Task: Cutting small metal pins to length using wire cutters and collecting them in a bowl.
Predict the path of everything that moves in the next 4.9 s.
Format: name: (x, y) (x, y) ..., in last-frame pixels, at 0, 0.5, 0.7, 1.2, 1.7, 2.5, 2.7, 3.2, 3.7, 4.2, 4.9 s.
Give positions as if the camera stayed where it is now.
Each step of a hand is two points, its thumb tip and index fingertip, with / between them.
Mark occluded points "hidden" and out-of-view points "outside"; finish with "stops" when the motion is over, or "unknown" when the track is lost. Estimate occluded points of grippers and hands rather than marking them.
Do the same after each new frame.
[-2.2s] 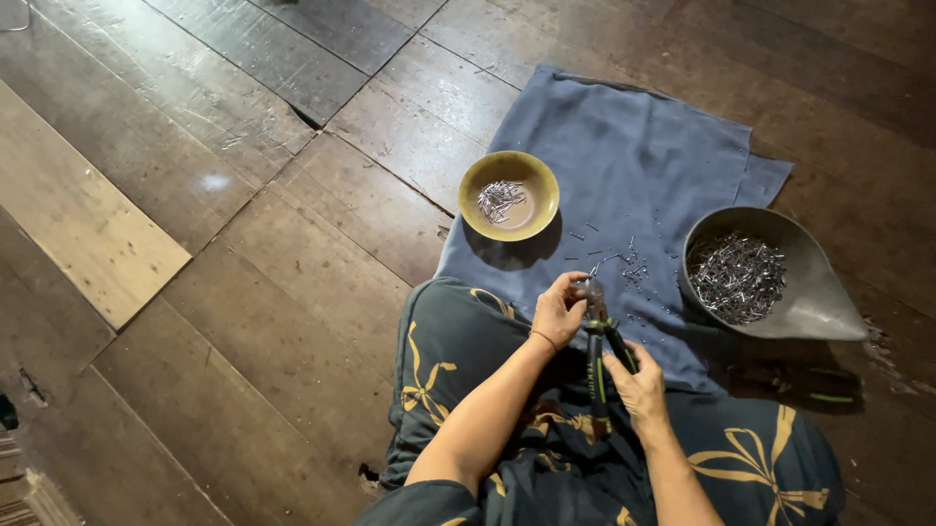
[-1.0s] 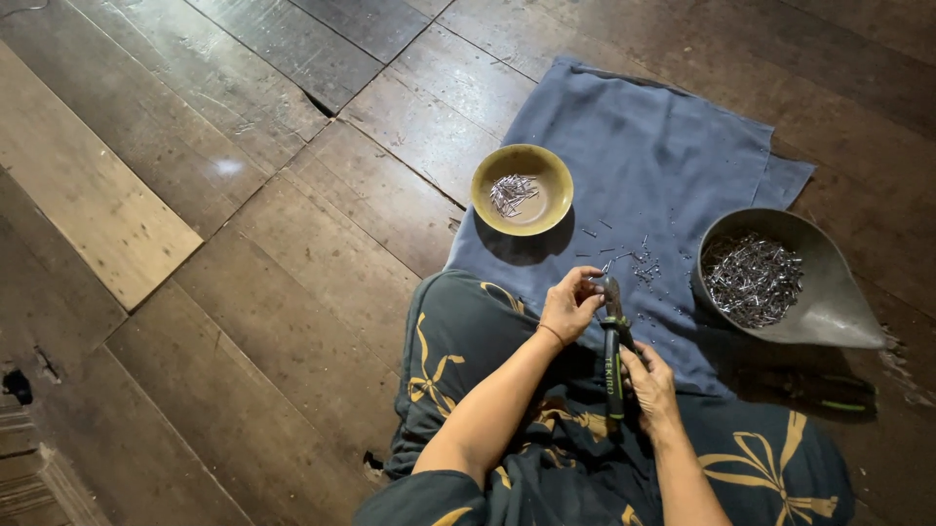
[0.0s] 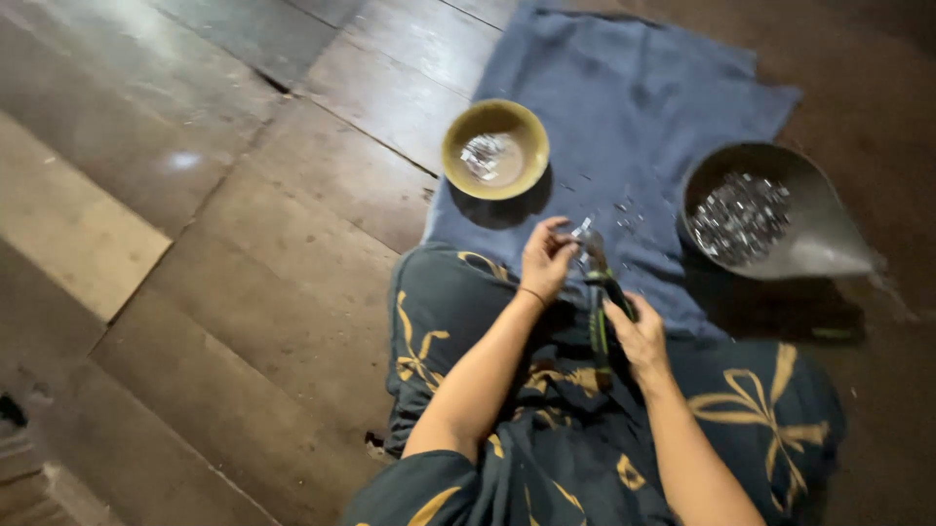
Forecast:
black and green wire cutters: (601, 286) (596, 289) (595, 289) (603, 293) (601, 295) (601, 304) (601, 303) (604, 305) (603, 306) (607, 303) (657, 299)
small metal pin: (575, 237) (573, 241) (573, 243) (576, 241) (591, 251) (599, 258) (599, 257) (603, 257) (605, 262) (592, 244) hidden
left hand: (575, 246)/(567, 220) (577, 247)/(566, 219) (575, 251)/(569, 222) (572, 240)/(575, 227) (592, 253)/(588, 248) (598, 261)/(595, 261) (598, 258)/(595, 258) (601, 259)/(600, 261) (603, 260)/(602, 263) (585, 242)/(587, 244) (558, 250)/(566, 235)
right hand: (605, 302)/(612, 297) (598, 308)/(612, 297) (599, 304)/(611, 296) (614, 291)/(582, 301) (618, 293)/(579, 311) (601, 305)/(601, 325) (611, 302)/(591, 317) (585, 311)/(578, 325) (579, 325)/(581, 337) (586, 313)/(581, 322) (635, 300)/(624, 309)

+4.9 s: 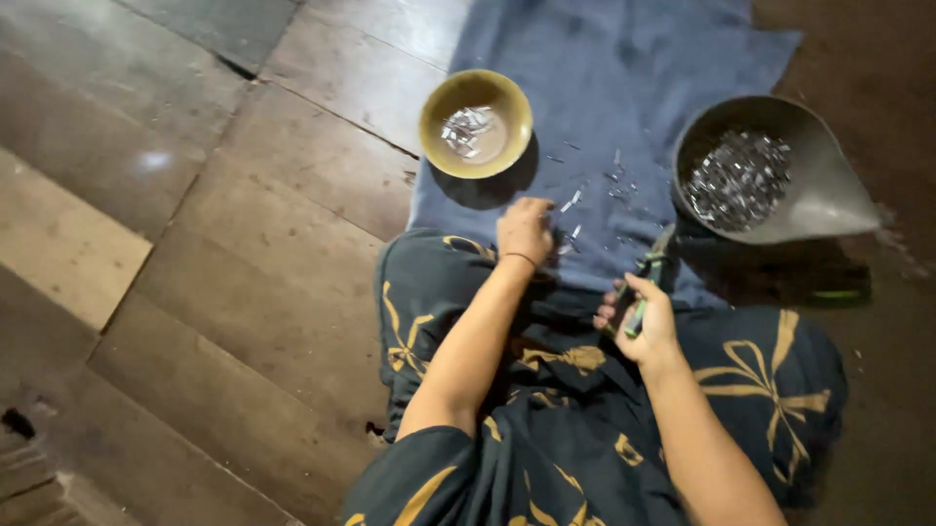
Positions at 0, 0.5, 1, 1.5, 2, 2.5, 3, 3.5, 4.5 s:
black and green wire cutters: (649, 272) (646, 274) (637, 268) (591, 272) (597, 265) (596, 267) (601, 266) (597, 269) (594, 280)
small metal pin: hidden hidden (585, 231) (572, 212) (582, 214) (586, 219) (588, 219) (591, 223) (587, 235)
left hand: (547, 226)/(554, 209) (570, 229)/(579, 218) (585, 233)/(580, 227) (567, 214)/(567, 209) (582, 220)/(580, 215) (588, 223)/(585, 217) (589, 221)/(586, 218) (591, 224)/(589, 223) (586, 231)/(586, 233)
right hand: (626, 274)/(616, 284) (627, 274)/(615, 283) (639, 263)/(612, 277) (597, 280)/(598, 275) (616, 265)/(580, 277) (624, 263)/(577, 285) (609, 255)/(600, 290) (601, 262)/(572, 281) (568, 298)/(568, 305)

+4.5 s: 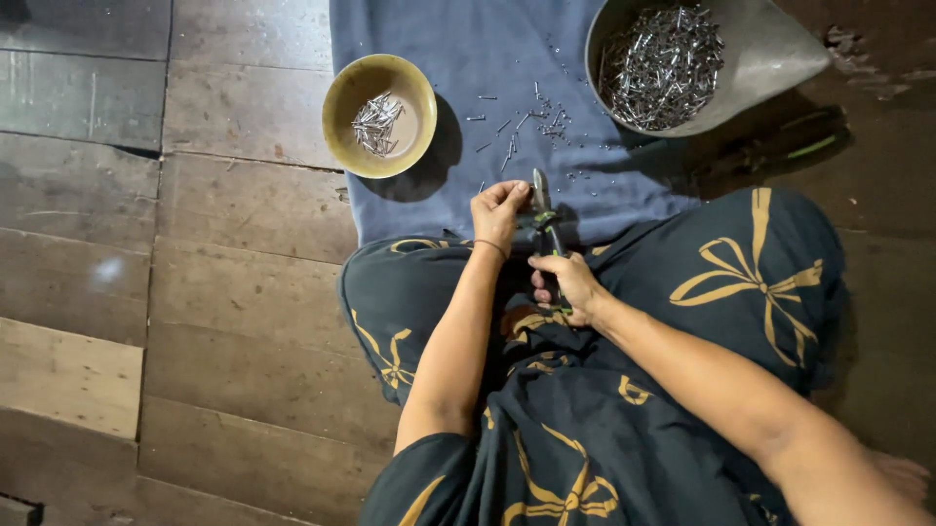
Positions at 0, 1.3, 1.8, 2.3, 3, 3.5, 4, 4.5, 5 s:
black and green wire cutters: (548, 231) (580, 207) (579, 207) (559, 205) (545, 214) (546, 212) (545, 220) (545, 227) (544, 229)
small metal pin: hidden hidden hidden (502, 168) (508, 171) (517, 169) (522, 174) (531, 180) (525, 182)
left hand: (526, 182)/(528, 183) (513, 193)/(514, 193) (525, 199)/(522, 203) (504, 176)/(498, 159) (511, 178)/(499, 154) (517, 174)/(513, 164) (522, 176)/(521, 173) (530, 180)/(532, 180) (524, 180)/(525, 181)
right hand: (528, 259)/(532, 265) (553, 226)/(561, 239) (552, 228)/(560, 239) (577, 218)/(564, 211) (558, 208)/(544, 233) (560, 207)/(531, 232) (561, 203)/(531, 243) (526, 246)/(521, 263) (527, 255)/(525, 265)

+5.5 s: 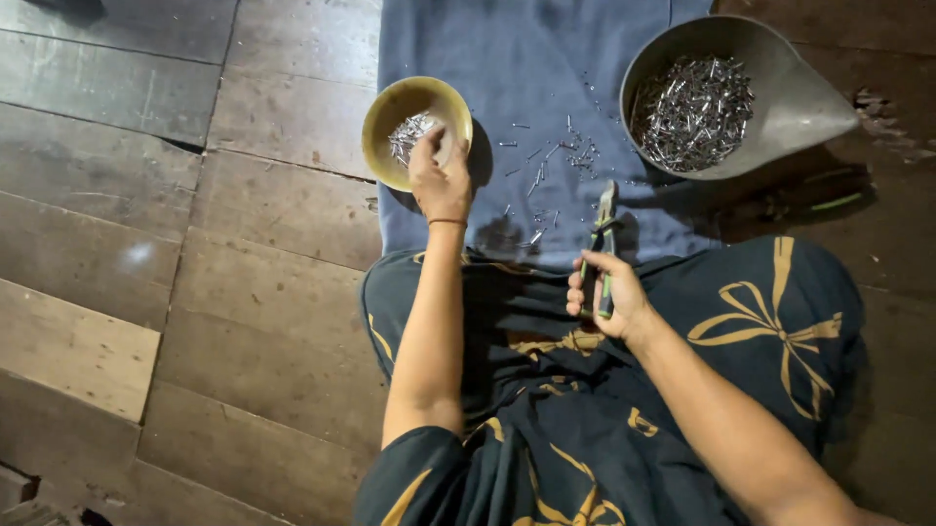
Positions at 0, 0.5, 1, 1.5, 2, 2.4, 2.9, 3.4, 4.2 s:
black and green wire cutters: (603, 240) (606, 245) (608, 244) (604, 244) (576, 241) (565, 246) (572, 244) (564, 248) (565, 258)
small metal pin: hidden hidden hidden hidden (531, 198) (534, 204) (541, 203) (543, 204) (554, 210)
left hand: (466, 142)/(444, 129) (509, 242)/(509, 234) (493, 226)/(491, 214) (514, 228)/(514, 227) (527, 204)/(529, 197) (536, 209)/(538, 203) (542, 212)/(535, 194) (540, 206)/(541, 202) (551, 209)/(553, 210)
right hand: (582, 253)/(575, 265) (586, 252)/(581, 265) (587, 252)/(581, 265) (582, 254)/(579, 266) (588, 252)/(582, 247) (568, 261)/(570, 252) (583, 240)/(554, 260) (590, 235)/(544, 266) (549, 268)/(541, 291)

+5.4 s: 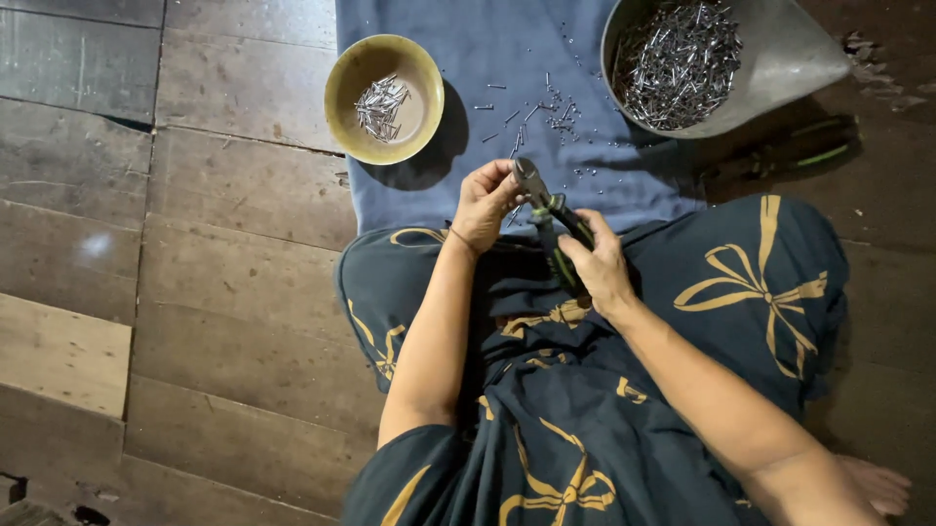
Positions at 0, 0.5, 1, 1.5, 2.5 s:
black and green wire cutters: (551, 218) (548, 223) (550, 218) (551, 227) (591, 202)
small metal pin: (516, 169) (524, 165) (535, 170) (537, 175) hidden
left hand: (522, 172)/(525, 170) (521, 172)/(521, 165) (535, 175)/(527, 168) (534, 177)/(530, 174) (483, 190)/(480, 177)
right hand: (561, 236)/(566, 217) (555, 229)/(541, 228) (565, 214)/(531, 234) (532, 247)/(530, 256) (564, 222)/(566, 236)

